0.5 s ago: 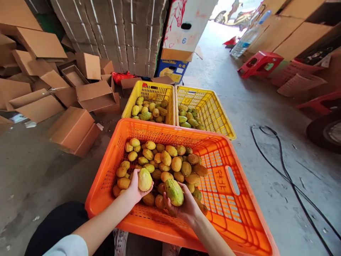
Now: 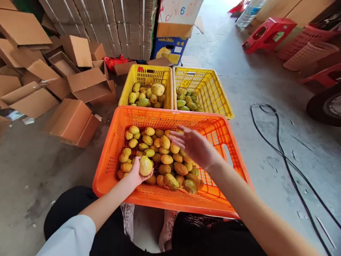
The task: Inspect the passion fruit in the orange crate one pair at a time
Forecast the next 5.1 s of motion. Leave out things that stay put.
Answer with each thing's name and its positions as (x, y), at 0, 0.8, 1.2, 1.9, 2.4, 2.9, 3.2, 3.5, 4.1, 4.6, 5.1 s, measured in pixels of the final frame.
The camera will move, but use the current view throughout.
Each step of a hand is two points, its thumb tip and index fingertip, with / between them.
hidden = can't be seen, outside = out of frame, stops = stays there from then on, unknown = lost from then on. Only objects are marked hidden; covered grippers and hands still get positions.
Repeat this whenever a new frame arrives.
pale yellow passion fruit: (145, 166) (242, 81) hidden hidden hidden hidden hidden hidden hidden hidden hidden
left hand: (142, 156)/(148, 160) (198, 79)/(200, 81) (142, 136)/(138, 131) (151, 157)/(147, 142) (156, 156)/(158, 155) (149, 140)/(149, 141) (141, 141)/(141, 140) (140, 140)/(136, 136) (135, 137)/(132, 134) stops
right hand: (185, 129)/(178, 128) (174, 188)/(172, 185) (192, 155)/(190, 151) (168, 150)/(161, 140) (166, 149)/(161, 145) (164, 151)/(161, 145) (153, 156)/(150, 150) (151, 157)/(147, 149) (150, 157)/(146, 148) (150, 158)/(147, 149) (150, 160)/(147, 152)

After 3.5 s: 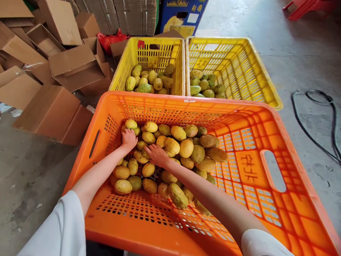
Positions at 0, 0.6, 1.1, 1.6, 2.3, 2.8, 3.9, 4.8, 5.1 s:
wrinkled yellow passion fruit: (131, 124) (131, 124) (131, 124) (130, 124) (138, 134) (149, 143) (145, 153) stops
green passion fruit: hidden hidden hidden hidden (151, 149) (190, 150) (185, 162) stops
left hand: (137, 138)/(132, 133) (132, 134)/(129, 130) (131, 136)/(127, 130) (130, 137)/(128, 131) (143, 134)/(137, 125) (146, 138)/(147, 132) (146, 139)/(151, 142) (142, 137)/(149, 141) (145, 142)/(150, 142)
right hand: (150, 159)/(146, 149) (149, 160)/(145, 148) (148, 161)/(146, 150) (149, 163)/(145, 153) (149, 157)/(148, 146) (191, 139)/(187, 140) (181, 145)/(179, 147) (185, 141)/(181, 146) (178, 150)/(181, 148)

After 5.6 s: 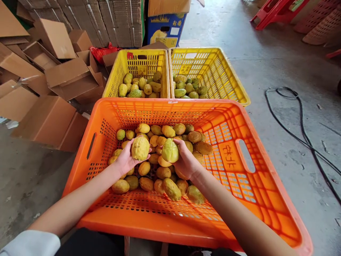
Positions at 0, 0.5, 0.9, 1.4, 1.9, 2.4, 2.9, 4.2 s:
left hand: (135, 139)/(143, 137) (138, 141)/(142, 142) (133, 141)/(142, 141) (140, 143)/(144, 145) (137, 143)/(145, 146) (141, 142)/(144, 146) (132, 142)/(140, 141) (139, 141)/(142, 146)
right hand: (171, 138)/(166, 142) (165, 143)/(167, 142) (172, 140)/(165, 143) (165, 142)/(165, 142) (170, 140)/(163, 144) (166, 141)/(167, 143) (175, 138)/(169, 141) (169, 141)/(167, 144)

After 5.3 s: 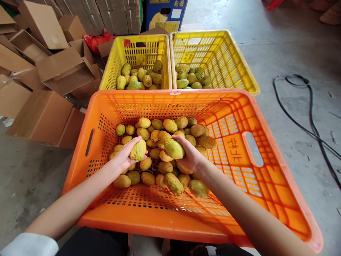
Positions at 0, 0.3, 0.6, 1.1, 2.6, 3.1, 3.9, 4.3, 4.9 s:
green passion fruit: (174, 149) (174, 150) (173, 150) (173, 149) (172, 149) (171, 147) (175, 142) (173, 145) (171, 146)
left hand: (141, 137)/(143, 142) (141, 141)/(142, 143) (136, 140)/(140, 143) (142, 139)/(144, 143) (135, 137)/(138, 142) (135, 135)/(136, 138) stops
right hand: (170, 137)/(170, 139) (165, 143)/(169, 140) (168, 139)/(167, 141) (167, 136)/(166, 139) (168, 135)/(167, 138) (173, 134)/(170, 138) (177, 132)/(172, 135) (170, 135)/(169, 135) (169, 135)/(168, 138)

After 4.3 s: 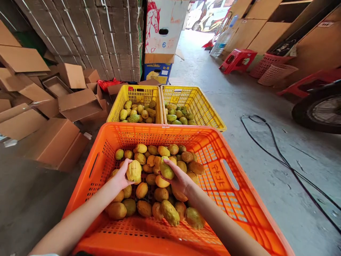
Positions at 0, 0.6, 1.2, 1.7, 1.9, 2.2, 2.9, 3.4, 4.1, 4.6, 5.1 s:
green passion fruit: (167, 169) (165, 171) (165, 173) (166, 175) (165, 177) (167, 178) (167, 174) stops
left hand: (132, 160)/(135, 164) (134, 159)/(135, 164) (135, 159)/(141, 165) (139, 162)/(141, 166) (140, 163)/(144, 168) (142, 164)/(143, 167) (136, 162)/(143, 166) (134, 161)/(141, 165) (135, 160)/(142, 165) (135, 161)/(142, 166) (138, 162)/(142, 165)

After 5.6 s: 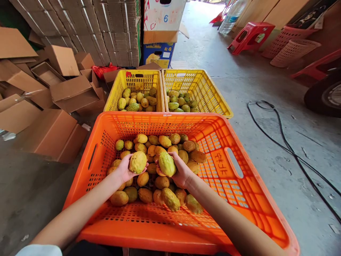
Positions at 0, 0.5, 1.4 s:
right hand: (166, 153)/(159, 155) (160, 152)/(159, 155) (159, 153)/(159, 156)

